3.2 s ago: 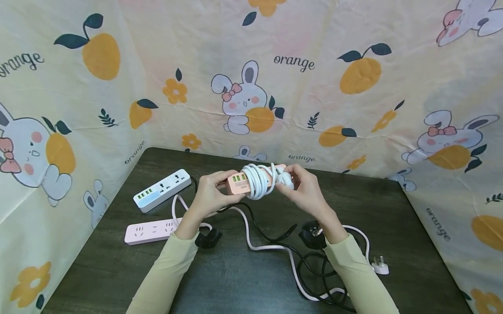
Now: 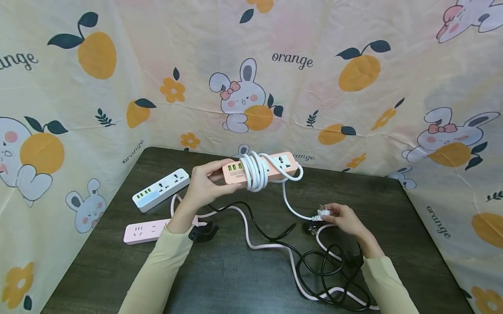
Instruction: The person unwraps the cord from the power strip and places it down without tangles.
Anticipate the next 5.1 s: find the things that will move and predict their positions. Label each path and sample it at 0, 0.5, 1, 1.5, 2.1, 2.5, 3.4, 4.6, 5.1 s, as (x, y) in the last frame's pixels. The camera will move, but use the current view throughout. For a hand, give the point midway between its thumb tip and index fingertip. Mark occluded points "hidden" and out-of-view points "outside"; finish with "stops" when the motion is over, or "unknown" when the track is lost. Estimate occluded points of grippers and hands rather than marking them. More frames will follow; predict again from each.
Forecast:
peach power strip with white cord: (260, 169) (267, 172) (271, 178) (264, 179) (262, 177) (259, 174) (253, 163) (258, 165) (258, 168)
left hand: (236, 174) (243, 177) (246, 181) (241, 181) (237, 180) (234, 177) (230, 168) stops
right hand: (322, 214) (310, 193) (284, 180) (320, 182) (314, 191) (347, 174) (330, 219) (290, 196) (266, 181)

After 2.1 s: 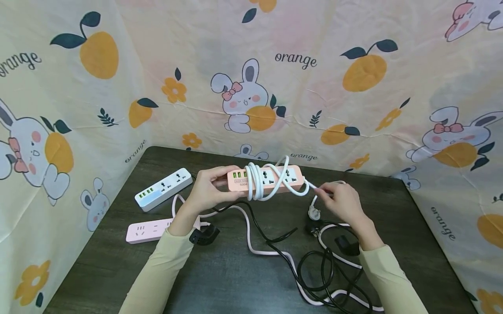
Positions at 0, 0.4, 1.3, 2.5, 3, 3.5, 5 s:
peach power strip with white cord: (266, 180) (262, 176) (256, 165) (261, 167) (261, 170) (260, 177) (258, 172)
left hand: (241, 183) (237, 180) (233, 171) (236, 172) (234, 174) (233, 179) (232, 175)
right hand: (317, 193) (351, 176) (334, 220) (294, 197) (269, 183) (305, 170) (352, 180)

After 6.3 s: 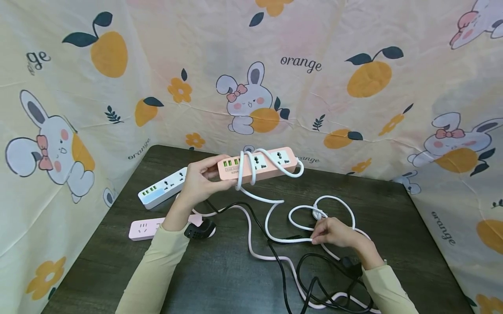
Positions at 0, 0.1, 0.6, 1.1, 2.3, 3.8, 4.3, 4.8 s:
peach power strip with white cord: (257, 165) (257, 165) (261, 167) (260, 168) (258, 168) (254, 165) (247, 167) (232, 179)
left hand: (230, 170) (231, 170) (234, 171) (232, 172) (229, 172) (229, 171) (220, 173) (205, 182)
right hand: (312, 243) (311, 243) (292, 204) (274, 195) (294, 207) (319, 227) (337, 182) (405, 180)

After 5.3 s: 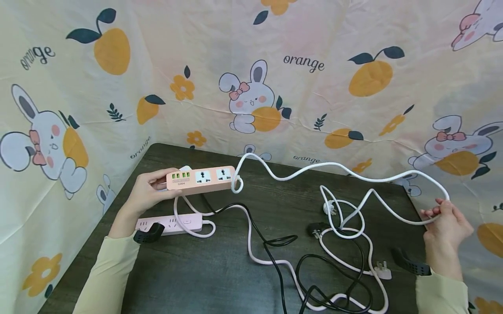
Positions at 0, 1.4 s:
peach power strip with white cord: (201, 180) (169, 190)
left hand: (178, 182) (149, 196)
right hand: (441, 198) (412, 223)

